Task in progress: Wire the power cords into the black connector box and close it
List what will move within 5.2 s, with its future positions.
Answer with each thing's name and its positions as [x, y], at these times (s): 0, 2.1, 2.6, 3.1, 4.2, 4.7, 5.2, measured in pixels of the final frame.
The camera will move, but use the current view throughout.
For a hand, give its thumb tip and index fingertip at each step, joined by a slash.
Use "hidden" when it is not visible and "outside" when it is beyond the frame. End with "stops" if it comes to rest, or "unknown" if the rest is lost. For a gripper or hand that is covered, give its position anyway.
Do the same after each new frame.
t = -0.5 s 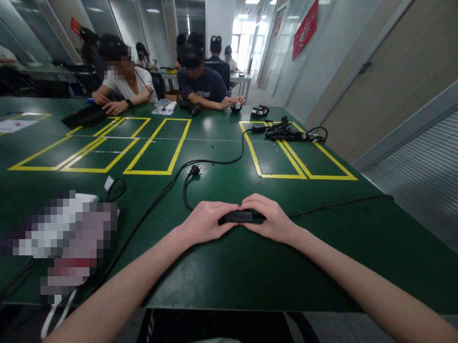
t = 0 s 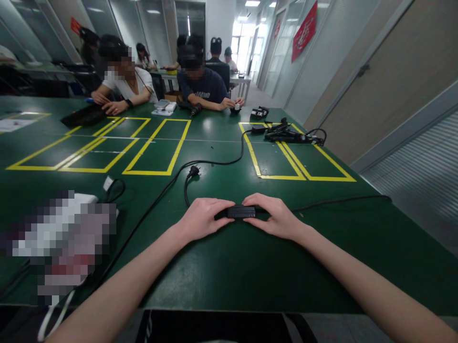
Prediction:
black connector box with circuit board and power cords: [241, 212] [323, 178] [326, 176] hidden [232, 224] [229, 225] [231, 220]
left hand: [232, 218]/[235, 207] [227, 220]/[232, 215] [228, 219]/[232, 216] [228, 220]/[233, 217] [232, 240]/[238, 209] [231, 237]/[238, 210] [223, 218]/[223, 214]
right hand: [246, 219]/[243, 212] [330, 174]/[333, 171] [324, 172]/[333, 167] unknown

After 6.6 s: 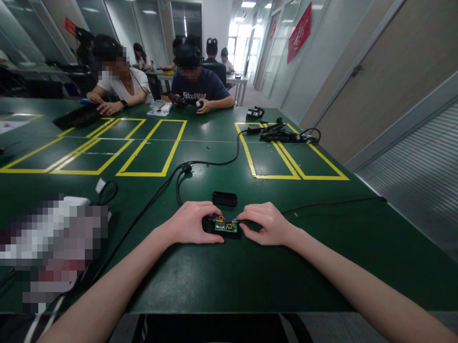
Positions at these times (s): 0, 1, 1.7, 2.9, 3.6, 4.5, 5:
black connector box with circuit board and power cords: [226, 227] [225, 218] stops
left hand: [222, 242]/[220, 219] [219, 222]/[218, 211] [210, 213]/[208, 218] [222, 225]/[228, 214] [220, 226]/[227, 193] [220, 225]/[229, 198] [221, 225]/[229, 201]
right hand: [242, 223]/[238, 225] [239, 215]/[237, 215] [239, 220]/[241, 221] [236, 206]/[231, 199] [238, 208]/[237, 200] [237, 205]/[240, 201] [236, 208]/[239, 205]

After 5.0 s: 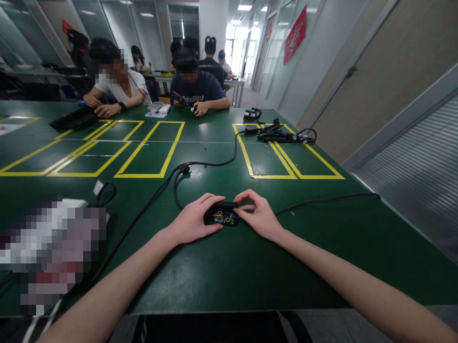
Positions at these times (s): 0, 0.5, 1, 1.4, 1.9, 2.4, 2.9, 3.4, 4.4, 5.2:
left hand: [219, 225]/[226, 201] [220, 223]/[226, 212] [221, 225]/[224, 212] [221, 219]/[220, 210] [220, 220]/[223, 209] [222, 220]/[228, 209] [221, 222]/[229, 208] [218, 217]/[233, 202] [225, 217]/[224, 211] [226, 217]/[224, 209]
right hand: [234, 208]/[236, 205] [233, 222]/[230, 214] [231, 224]/[226, 212] [228, 219]/[224, 209] [227, 221]/[224, 211] [228, 220]/[224, 210] [228, 219]/[223, 211] [233, 219]/[224, 213] [230, 216]/[225, 207] [230, 220]/[224, 209]

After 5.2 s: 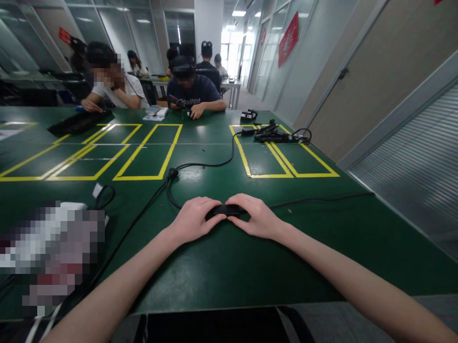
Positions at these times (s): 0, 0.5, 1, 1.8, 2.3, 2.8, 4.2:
black connector box with circuit board and power cords: [226, 212] [283, 164] [311, 164] [308, 176] [313, 172] [297, 175] [229, 217]
black connector box lid: [226, 209] [284, 161] [312, 162] hidden hidden hidden [223, 202]
left hand: [225, 216]/[223, 209] [214, 202]/[221, 187] [221, 216]/[229, 204] [222, 221]/[228, 217] [222, 221]/[227, 219] [222, 221]/[226, 219] [218, 229]/[222, 211]
right hand: [229, 219]/[222, 209] [275, 171]/[278, 154] [303, 167]/[312, 160] [315, 165]/[314, 169] [308, 169]/[319, 161] [288, 178]/[293, 175] [224, 225]/[221, 210]

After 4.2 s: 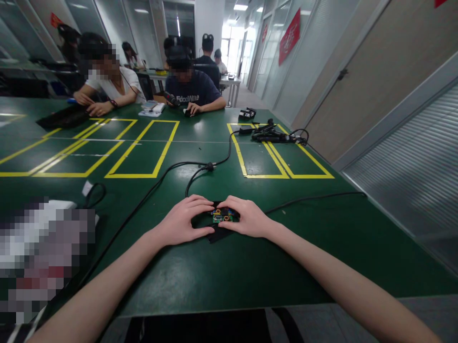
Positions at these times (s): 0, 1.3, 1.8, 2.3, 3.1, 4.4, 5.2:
left hand: [212, 229]/[216, 212] [211, 222]/[214, 212] [210, 217]/[214, 213] [210, 217]/[213, 215] [207, 212]/[211, 210] [204, 208]/[207, 208] [200, 216]/[203, 217]
right hand: [218, 225]/[216, 211] [218, 221]/[216, 212] [218, 225]/[217, 215] [220, 225]/[216, 213] [221, 216]/[217, 206] [228, 211]/[222, 200] [232, 216]/[231, 219]

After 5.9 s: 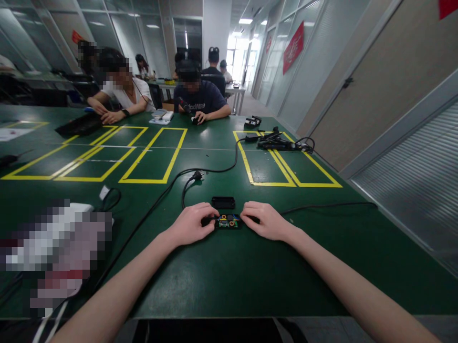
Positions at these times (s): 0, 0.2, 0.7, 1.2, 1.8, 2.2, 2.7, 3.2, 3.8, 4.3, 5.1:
black connector box lid: [223, 202] [223, 202] [223, 202] [228, 207] [229, 210] [228, 211] [228, 211] [228, 219] [233, 219] [235, 218] [232, 224]
left hand: [213, 221]/[218, 220] [216, 219]/[221, 219] [215, 218]/[218, 204] [215, 218]/[222, 213] [218, 230]/[224, 197] [218, 231]/[226, 204] [218, 231]/[226, 203] [216, 231]/[221, 219] [215, 229]/[222, 220] [215, 228]/[220, 219] [222, 228]/[217, 223]
right hand: [242, 217]/[244, 224] [240, 214]/[245, 223] [241, 213]/[233, 199] [240, 214]/[230, 203] [239, 214]/[235, 206] [238, 214]/[235, 208] [238, 213]/[235, 208] [236, 227]/[233, 219] [237, 231]/[233, 219] [234, 228]/[230, 217] [230, 230]/[226, 221]

